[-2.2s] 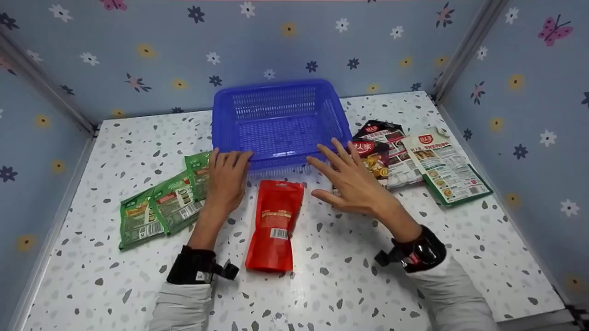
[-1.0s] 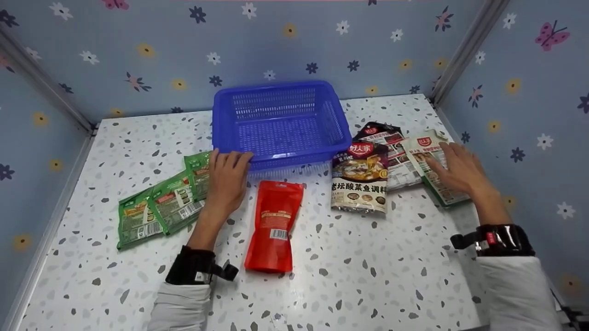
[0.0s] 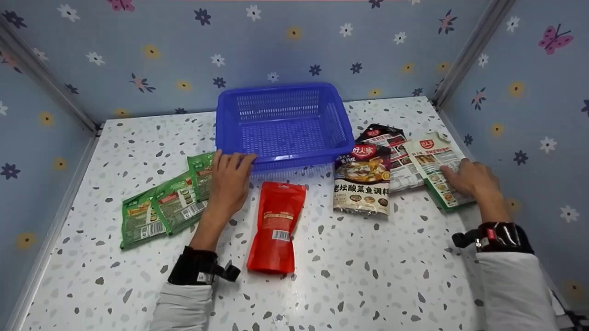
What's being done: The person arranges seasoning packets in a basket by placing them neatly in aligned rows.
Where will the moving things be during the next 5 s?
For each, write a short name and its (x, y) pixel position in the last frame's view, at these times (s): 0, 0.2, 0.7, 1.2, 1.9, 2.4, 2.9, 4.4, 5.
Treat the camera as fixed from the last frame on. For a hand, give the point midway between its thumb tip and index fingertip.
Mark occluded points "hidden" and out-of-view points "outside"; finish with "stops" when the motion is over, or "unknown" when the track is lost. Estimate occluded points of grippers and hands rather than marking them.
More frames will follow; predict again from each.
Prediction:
white and green mushroom soup packet: (443, 170) (443, 170) (443, 171) (443, 172) (442, 169) (441, 156) (429, 126) (296, 117) (297, 118)
left hand: (247, 156) (247, 156) (247, 156) (247, 156) (247, 156) (247, 156) (247, 156) (247, 156) (249, 143)
right hand: (446, 163) (446, 162) (447, 168) (448, 170) (452, 166) (456, 150) (447, 123) (328, 118) (327, 120)

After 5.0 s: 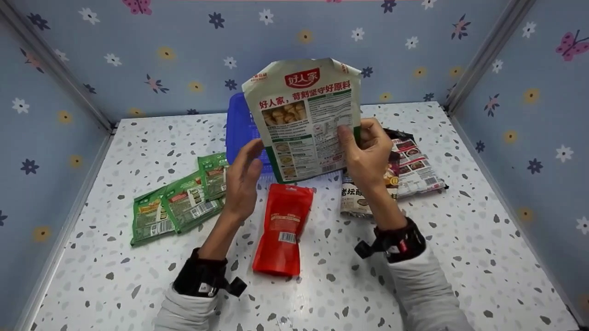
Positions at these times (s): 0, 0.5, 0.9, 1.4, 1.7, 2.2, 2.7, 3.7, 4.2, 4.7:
white and green mushroom soup packet: (306, 120) (295, 127) (290, 127) (286, 124) (283, 126) (276, 123) (295, 134) (302, 131) (321, 121) (349, 107)
left hand: (258, 145) (283, 157) (281, 158) (274, 155) (269, 153) (246, 148) (256, 151) (274, 157) (279, 160) (259, 155)
right hand: (336, 124) (327, 130) (321, 132) (317, 130) (321, 122) (307, 131) (294, 143) (316, 131) (335, 117) (365, 103)

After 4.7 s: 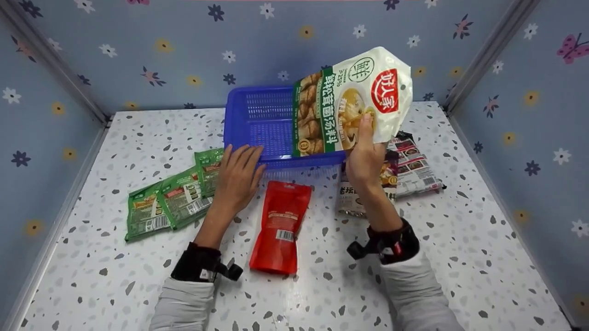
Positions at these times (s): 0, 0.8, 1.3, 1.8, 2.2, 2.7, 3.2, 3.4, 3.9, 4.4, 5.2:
white and green mushroom soup packet: (350, 105) (351, 89) (339, 93) (336, 102) (337, 104) (338, 104) (342, 105) (343, 105) (343, 105) (349, 106) (350, 107)
right hand: (366, 101) (356, 79) (341, 79) (332, 92) (332, 98) (332, 96) (336, 93) (339, 93) (339, 95) (344, 95) (355, 101)

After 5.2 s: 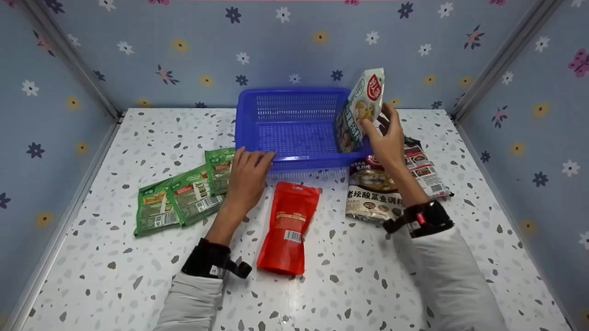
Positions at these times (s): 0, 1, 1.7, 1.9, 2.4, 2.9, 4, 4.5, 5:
black and cream fish seasoning packet: (374, 185) (374, 185) (374, 185) (376, 189) (374, 188) (376, 187) (375, 191) (381, 191) (386, 194)
right hand: (366, 106) (404, 162) (395, 160) (392, 159) (387, 154) (387, 152) (379, 154) (381, 160) (390, 157)

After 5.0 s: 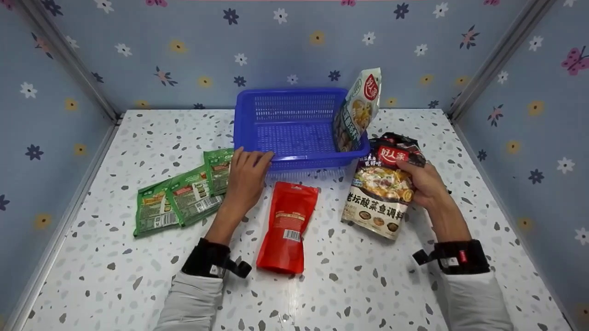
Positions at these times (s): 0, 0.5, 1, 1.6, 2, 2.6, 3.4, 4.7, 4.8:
black and cream fish seasoning packet: (383, 189) (392, 188) (391, 178) (380, 133) (367, 100) (348, 97) (341, 106) stops
right hand: (388, 156) (402, 154) (396, 147) (400, 111) (384, 79) (352, 84) (341, 90) (332, 94) (331, 94)

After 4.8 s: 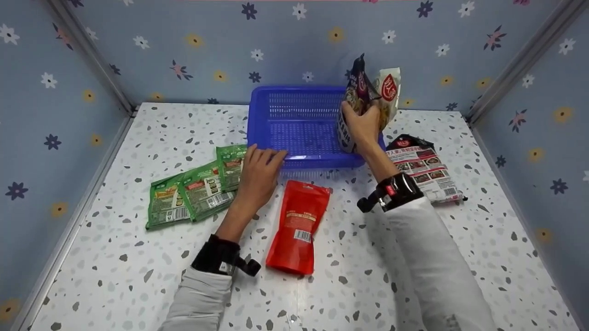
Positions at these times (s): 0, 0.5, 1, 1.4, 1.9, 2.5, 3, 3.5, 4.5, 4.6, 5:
black, red and white seasoning packet: (423, 169) (423, 169) (423, 169) (423, 169) (423, 169) (423, 169) (422, 174) (425, 175) (437, 177) stops
right hand: (348, 94) (355, 102) (359, 128) (368, 151) (410, 153) (423, 143) (420, 156) (427, 160) (440, 160) (443, 160) (444, 156)

